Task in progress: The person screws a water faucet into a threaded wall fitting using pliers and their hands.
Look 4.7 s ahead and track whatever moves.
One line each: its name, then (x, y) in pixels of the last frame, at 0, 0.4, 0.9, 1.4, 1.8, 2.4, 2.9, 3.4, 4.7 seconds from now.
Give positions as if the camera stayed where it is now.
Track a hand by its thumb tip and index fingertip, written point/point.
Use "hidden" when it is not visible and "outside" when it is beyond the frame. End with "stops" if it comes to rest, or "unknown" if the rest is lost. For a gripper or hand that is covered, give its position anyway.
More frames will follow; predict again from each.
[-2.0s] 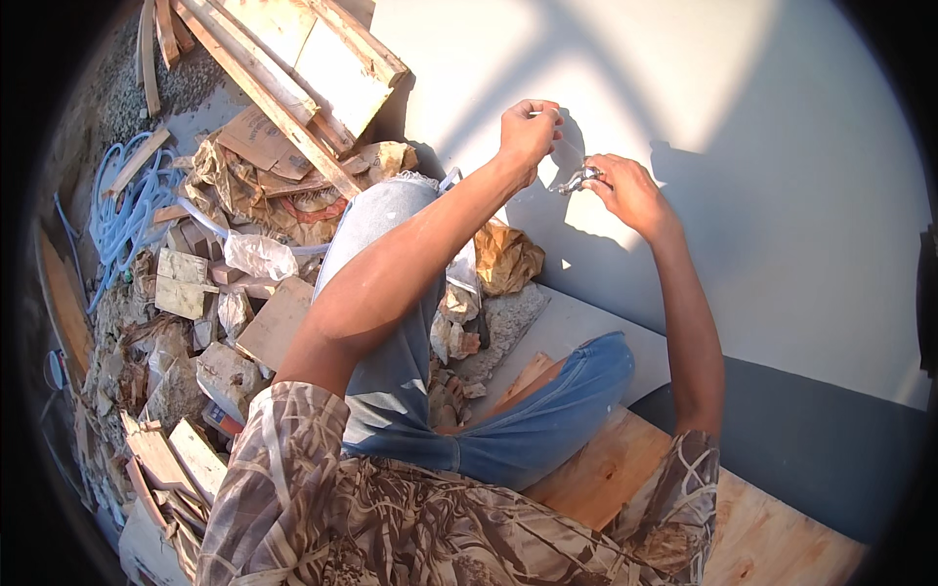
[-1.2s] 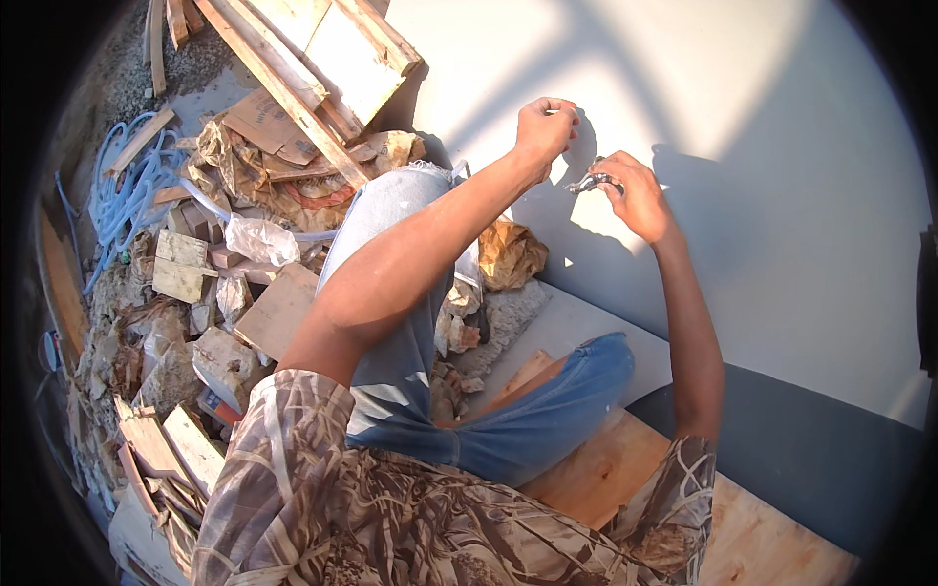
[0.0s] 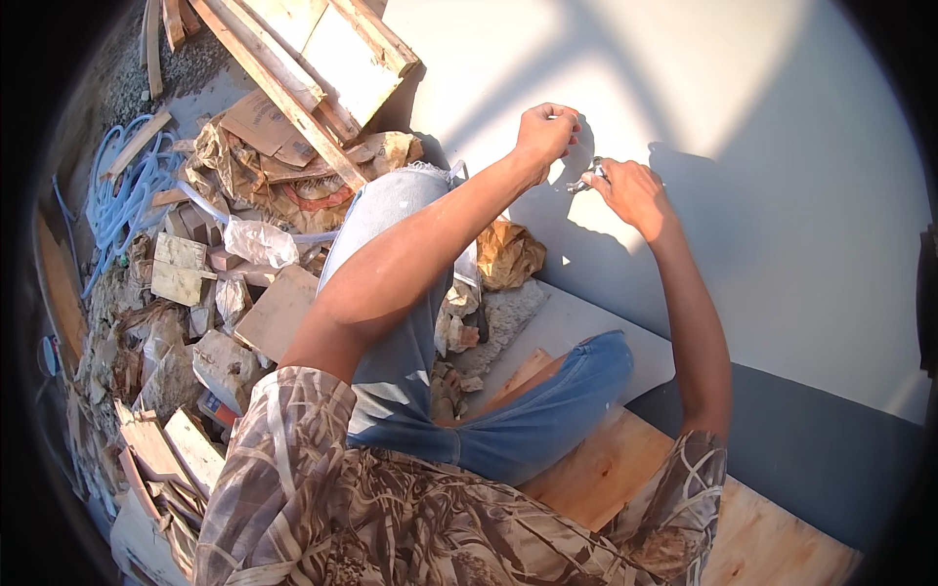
left hand: (575, 120)/(577, 118) (578, 120)/(581, 120) (582, 122)/(585, 122) (577, 120)/(580, 120) (578, 122)/(580, 121) (550, 86)/(556, 86) (524, 64)/(528, 61) (528, 53)/(549, 52) (553, 77)/(563, 74)
right hand: (593, 179)/(610, 175) (596, 180)/(612, 170) (597, 184)/(611, 174) (593, 174)/(610, 182) (595, 189)/(608, 170) (562, 199)/(585, 229) (453, 261)/(453, 240) (459, 252)/(459, 239) (458, 251)/(462, 247)

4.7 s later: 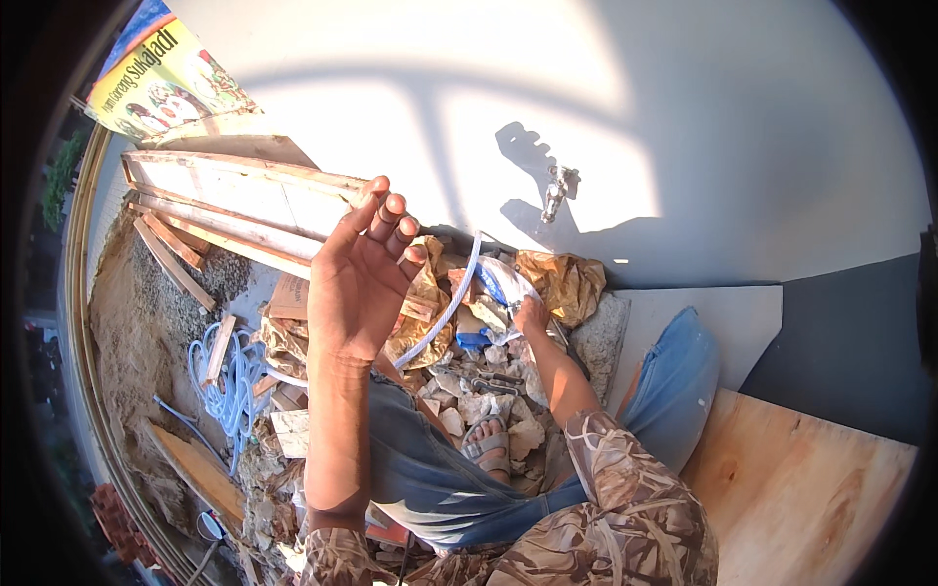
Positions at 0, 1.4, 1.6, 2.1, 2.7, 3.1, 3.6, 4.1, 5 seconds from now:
long-nose pliers: (495, 385) (494, 236) (490, 229) (530, 233) (522, 225) (530, 218) stops
left hand: (366, 203)/(381, 182) (499, 233)/(490, 252) (493, 236)/(490, 252) (533, 260)/(529, 260) (526, 254)/(509, 239) (525, 241)/(517, 224) (520, 232)/(517, 213) (520, 232)/(514, 216) (516, 227)/(512, 208)
right hand: (523, 308)/(525, 302) (500, 305)/(499, 297) (492, 296)/(486, 292) (560, 308)/(552, 311) (554, 300)/(551, 299) (561, 287)/(554, 290) (550, 278)/(537, 284) stops

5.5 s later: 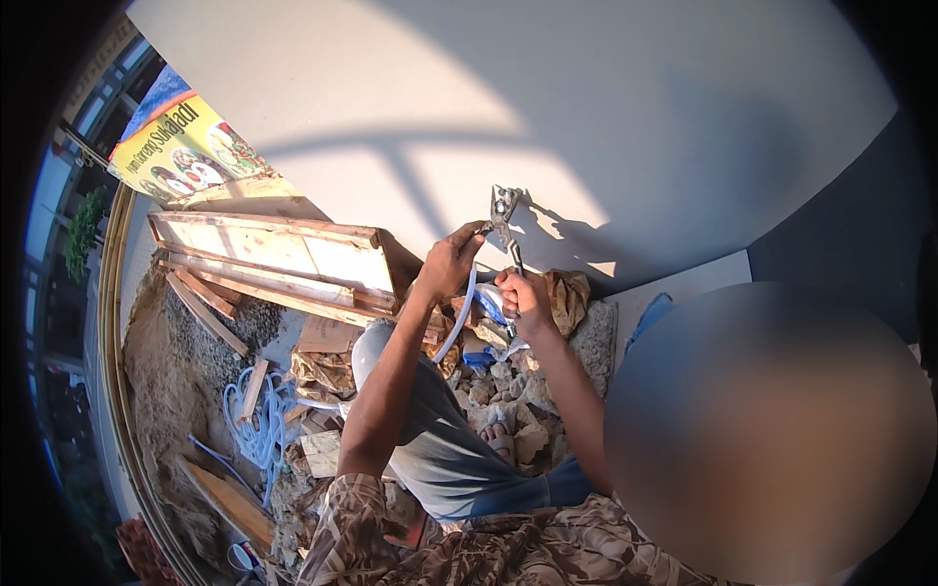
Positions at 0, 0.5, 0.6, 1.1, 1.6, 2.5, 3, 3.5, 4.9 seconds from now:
long-nose pliers: (500, 229) (500, 228) (500, 226) (450, 209) (486, 239) (521, 230) (513, 230) (506, 231) (519, 223)
left hand: (482, 237)/(480, 227) (477, 227)/(476, 219) (478, 228)/(479, 219) (427, 222)/(439, 209) (471, 248)/(474, 242) (525, 242)/(518, 238) (513, 241)/(507, 239) (491, 235)/(487, 232) (527, 238)/(522, 235)
right hand: (506, 280)/(501, 282) (484, 277)/(482, 282) (487, 276)/(486, 285) (509, 210)/(509, 196) (520, 254)/(521, 246) (560, 242)/(558, 242) (552, 245)/(547, 249) (520, 260)/(517, 265) (566, 230)/(561, 235)

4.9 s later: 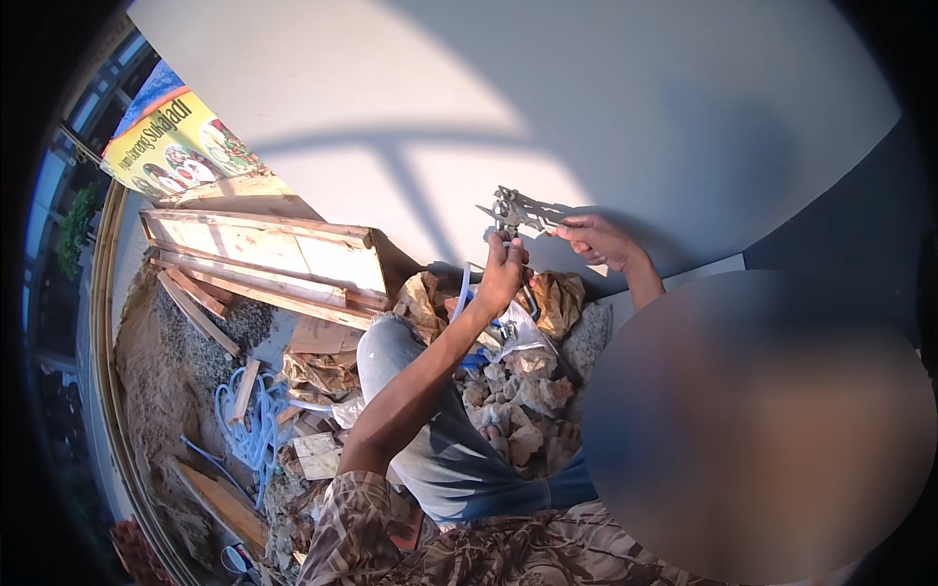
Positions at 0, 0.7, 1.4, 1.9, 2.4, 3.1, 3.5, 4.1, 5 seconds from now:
long-nose pliers: (514, 224) (521, 225) (520, 230) (505, 232) (502, 232) (496, 230) (488, 233) (469, 227) (521, 221)
left hand: (522, 239)/(517, 237) (527, 238)/(522, 236) (527, 245)/(524, 243) (492, 238)/(489, 240) (487, 234)/(483, 233) (476, 229)/(473, 223) (471, 236)/(469, 231) (455, 235)/(457, 239) (524, 242)/(519, 237)
right hand: (562, 232)/(557, 237) (564, 227)/(570, 236) (567, 237)/(565, 241) (531, 262)/(523, 269) (523, 260)/(519, 275) (500, 259)/(491, 273) (499, 268)/(490, 284) (507, 208)/(512, 197) (548, 228)/(549, 220)

